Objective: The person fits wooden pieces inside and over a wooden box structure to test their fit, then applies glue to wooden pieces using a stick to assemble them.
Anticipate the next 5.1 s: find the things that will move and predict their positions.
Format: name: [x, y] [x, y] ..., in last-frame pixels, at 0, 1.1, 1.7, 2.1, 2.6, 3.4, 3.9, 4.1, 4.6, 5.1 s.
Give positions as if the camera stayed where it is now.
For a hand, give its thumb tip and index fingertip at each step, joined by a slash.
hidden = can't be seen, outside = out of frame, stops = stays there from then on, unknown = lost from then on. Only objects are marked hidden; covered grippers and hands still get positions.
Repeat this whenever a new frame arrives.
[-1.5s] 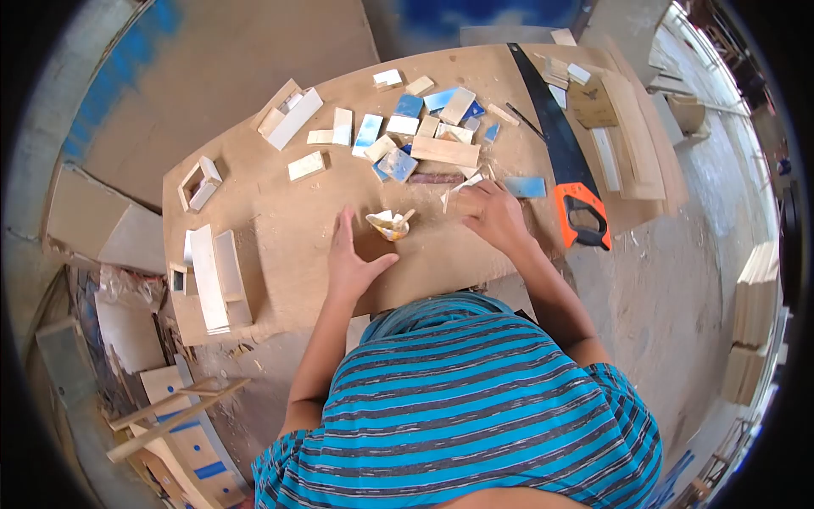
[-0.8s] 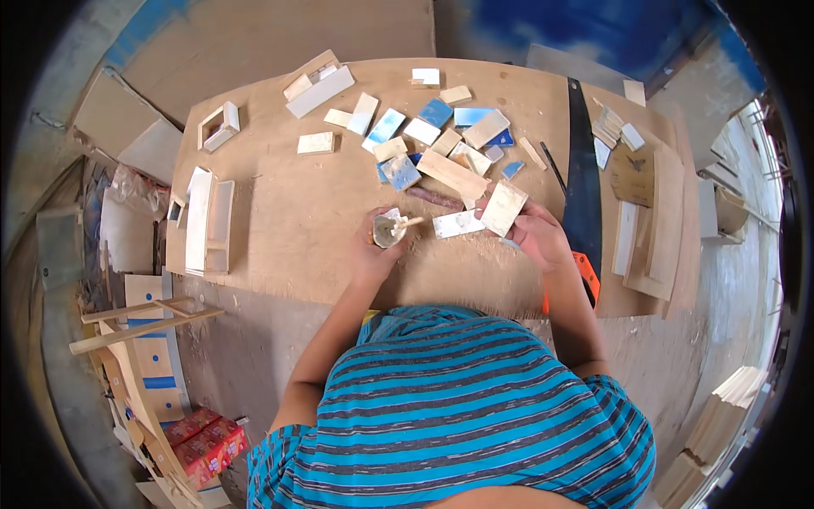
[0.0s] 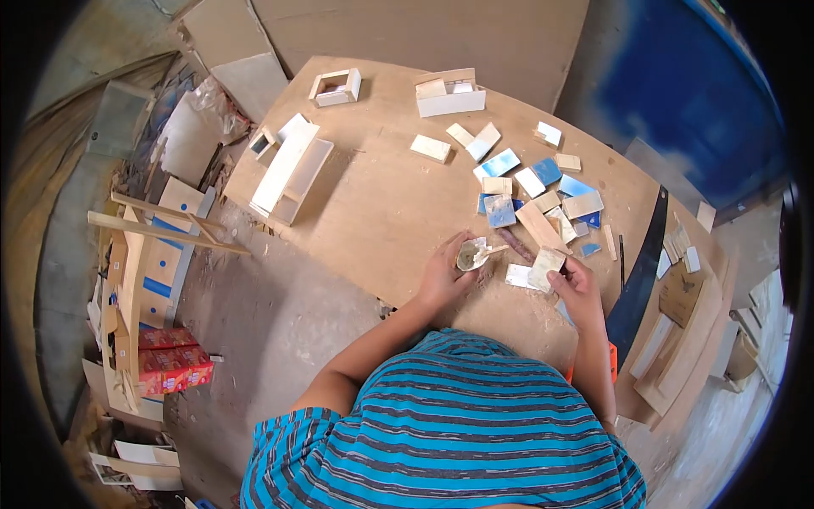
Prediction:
pale thick wooden block: [547, 270] [454, 300] [398, 251] [408, 223] [402, 227] [415, 213] [441, 199] [409, 198] [426, 207] [426, 207]
mottled blue-grey wooden block: [500, 211] [500, 211] [500, 211] [500, 211] [500, 211] [454, 196] [437, 214] [414, 200] [346, 206] [314, 177]
long wooden slat: [541, 229] [541, 229] [598, 252] [609, 258] stops
left hand: [478, 271]/[470, 236] [449, 311]/[449, 295] [400, 264]/[400, 250] [408, 236]/[406, 222] [394, 230]/[393, 220] [407, 204]/[403, 194] [432, 191]/[440, 176] [389, 186]/[400, 171] [310, 233]/[322, 209] [302, 276]/[293, 260]
right hand: [548, 274]/[546, 253] [547, 284]/[564, 256] [617, 263]/[600, 263] [574, 251]/[582, 233] [499, 188]/[505, 162] [464, 203]/[457, 183] [435, 197]/[429, 186] [409, 210]/[403, 181] [355, 213]/[358, 202] [320, 186]/[322, 177]

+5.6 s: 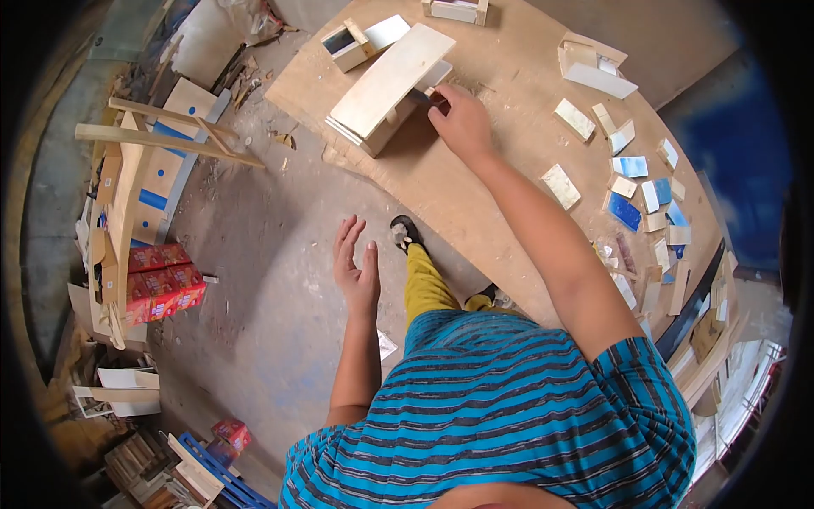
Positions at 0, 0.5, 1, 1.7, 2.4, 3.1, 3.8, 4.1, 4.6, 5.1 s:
small glue cup: [607, 257] [607, 257] [607, 257] [607, 257] [607, 257] [597, 256] [607, 263] [611, 263] [615, 266] [620, 270]
mottled blue-grey wooden block: [424, 97] [421, 93] [418, 93] [429, 98] [674, 277] [673, 319] [673, 319] [673, 319] [678, 333] [673, 344]
light blue flat tile: [645, 333] [645, 333] [645, 333] [645, 333] [645, 333] [645, 333] [645, 333] [645, 345] [655, 361] [655, 361]
left hand: [371, 245]/[362, 224] [377, 244]/[371, 224] [386, 241]/[382, 221] [393, 245]/[390, 224] [549, 287]/[565, 238] [595, 271]/[593, 235] [598, 278]/[602, 242] [600, 278]/[605, 243] [600, 280]/[605, 246] [603, 280]/[608, 250]
right hand: [434, 109]/[435, 99] [431, 105]/[426, 92] [425, 103]/[424, 94] [441, 115]/[445, 109] [685, 283]/[686, 281] [696, 315]/[697, 311] [687, 259]/[695, 240] [637, 354]/[646, 338] [662, 340]/[676, 320] [650, 308]/[660, 293]

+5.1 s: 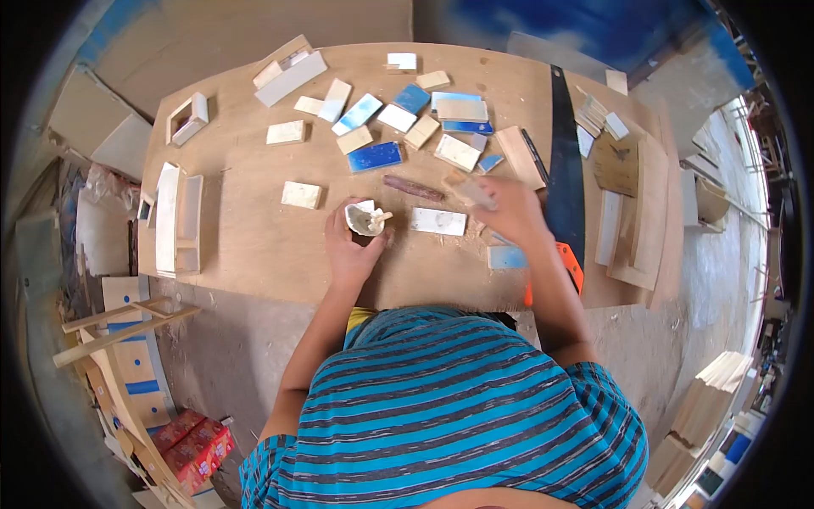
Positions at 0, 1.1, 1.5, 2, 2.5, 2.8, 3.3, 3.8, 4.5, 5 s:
thin glue stick: [382, 218] [379, 225] [379, 225] [382, 220] [380, 220] [378, 221] [377, 231] [386, 214] [393, 197] [395, 184]
pale thick wooden block: [301, 195] [277, 193] [282, 202] [300, 209] [311, 208] [298, 204] stops
tan wooden piece with white patch: [472, 192] [437, 197] stops
left hand: [387, 232]/[365, 205] [259, 201]/[278, 187] [262, 213]/[279, 186] [299, 229]/[296, 195] [317, 223]/[291, 194] [382, 249]/[343, 194] [391, 234]/[367, 210] [387, 234]/[367, 210] [388, 242]/[360, 204] [310, 212]/[277, 185]
right hand: [475, 209]/[482, 184] [401, 229]/[385, 186] [389, 241]/[370, 207] [388, 228]/[379, 216] [385, 223]/[381, 214] [381, 228]/[377, 218] [388, 230]/[375, 223] [389, 208]/[384, 206] [420, 173]/[409, 176] [432, 163]/[418, 163]

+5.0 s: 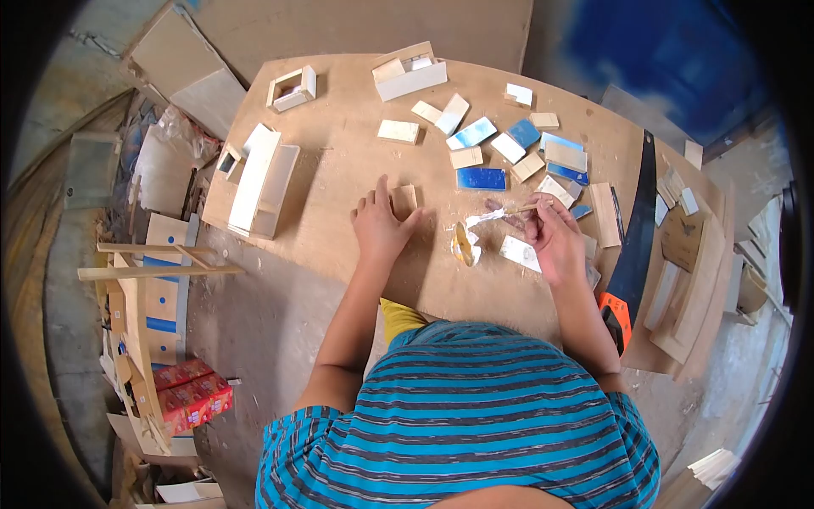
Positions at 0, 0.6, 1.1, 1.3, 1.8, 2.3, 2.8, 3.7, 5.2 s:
thin glue stick: [506, 211] [502, 206] [493, 210] [480, 228] [504, 211] [478, 226] [486, 223] [500, 220] hidden
pale thick wooden block: [403, 200] [438, 217] [441, 224] [436, 223] [419, 211] [435, 218] [443, 228] [445, 231] [391, 248]
left hand: [410, 214]/[383, 179] [434, 243]/[425, 201] [445, 250]/[427, 205] [445, 245]/[420, 201] [413, 216]/[419, 190] [420, 212]/[428, 199] [430, 223]/[443, 205] [428, 223]/[450, 210] [380, 240]/[393, 215]
right hand: [544, 201]/[531, 198] [547, 203]/[531, 193] [533, 223]/[521, 211] [506, 249]/[502, 237] [557, 216]/[540, 202] [521, 203]/[505, 211] [526, 198]/[514, 207] [546, 212]/[532, 204] [431, 241]/[397, 232]

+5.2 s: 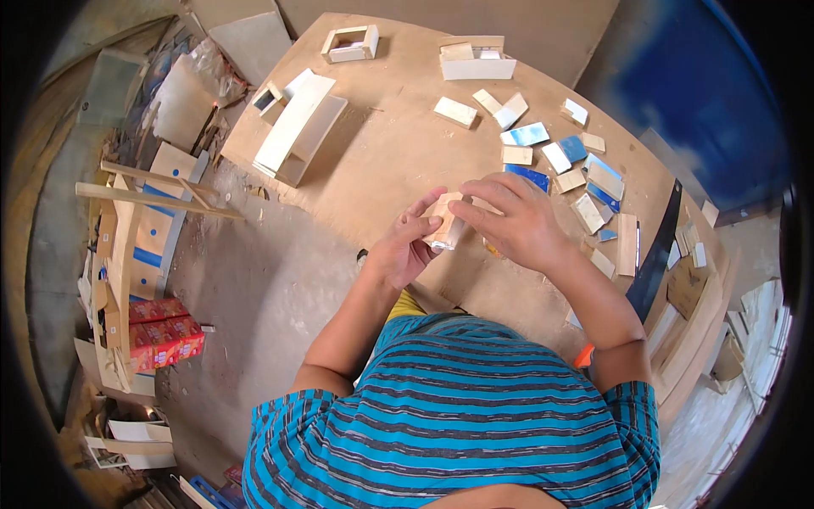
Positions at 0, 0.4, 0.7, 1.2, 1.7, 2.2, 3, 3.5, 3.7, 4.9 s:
pale thick wooden block: [445, 221] [414, 182] [407, 181] [372, 151] [331, 127] [340, 104] [338, 99] [333, 106] [328, 108] [318, 124]
left hand: [434, 211]/[446, 190] [384, 194]/[396, 179] [399, 195]/[404, 180] [370, 175]/[366, 158] [286, 193]/[270, 178] [277, 186]/[258, 172] [283, 179]/[260, 163] [284, 169]/[260, 155] [285, 170]/[263, 154] [285, 169]/[270, 156]
right hand: [485, 224]/[459, 206] [435, 201]/[436, 181] [426, 200]/[430, 181] [395, 166]/[399, 152] [342, 138]/[348, 133] [345, 119]/[354, 112] [348, 109]/[353, 101] [349, 110]/[347, 98] [343, 114]/[341, 103] [326, 129]/[328, 118]

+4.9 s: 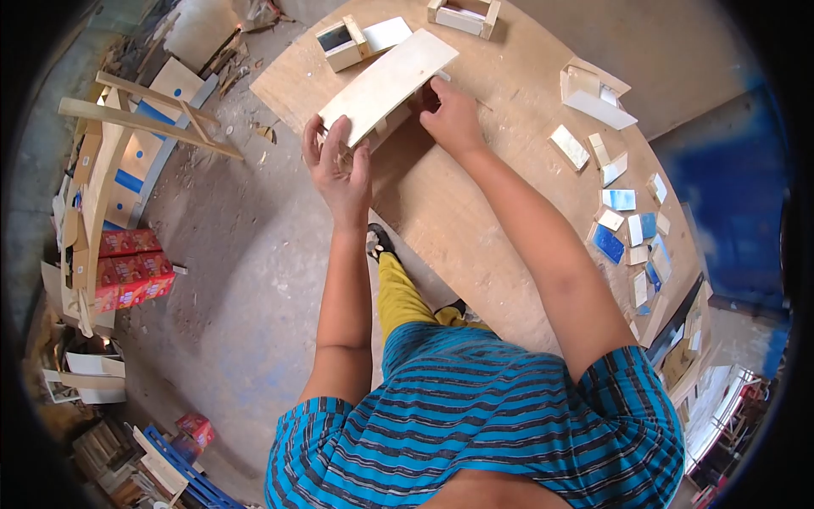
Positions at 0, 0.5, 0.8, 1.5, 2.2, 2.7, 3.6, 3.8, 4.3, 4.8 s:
left hand: [361, 147]/[346, 122] [398, 132]/[387, 89] [400, 128]/[400, 77] [398, 129]/[413, 72] [396, 130]/[416, 71] [390, 124]/[415, 73] [389, 128]/[414, 72] [388, 130]/[415, 73] [381, 120]/[414, 73] unknown
right hand: [424, 108]/[431, 95] [421, 111]/[426, 93] [421, 115]/[426, 99] [421, 109]/[424, 101] [419, 110]/[425, 105] [419, 111]/[426, 105] [396, 36]/[397, 34] [389, 41]/[392, 41] [458, 102]/[449, 99] [441, 121]/[432, 118]

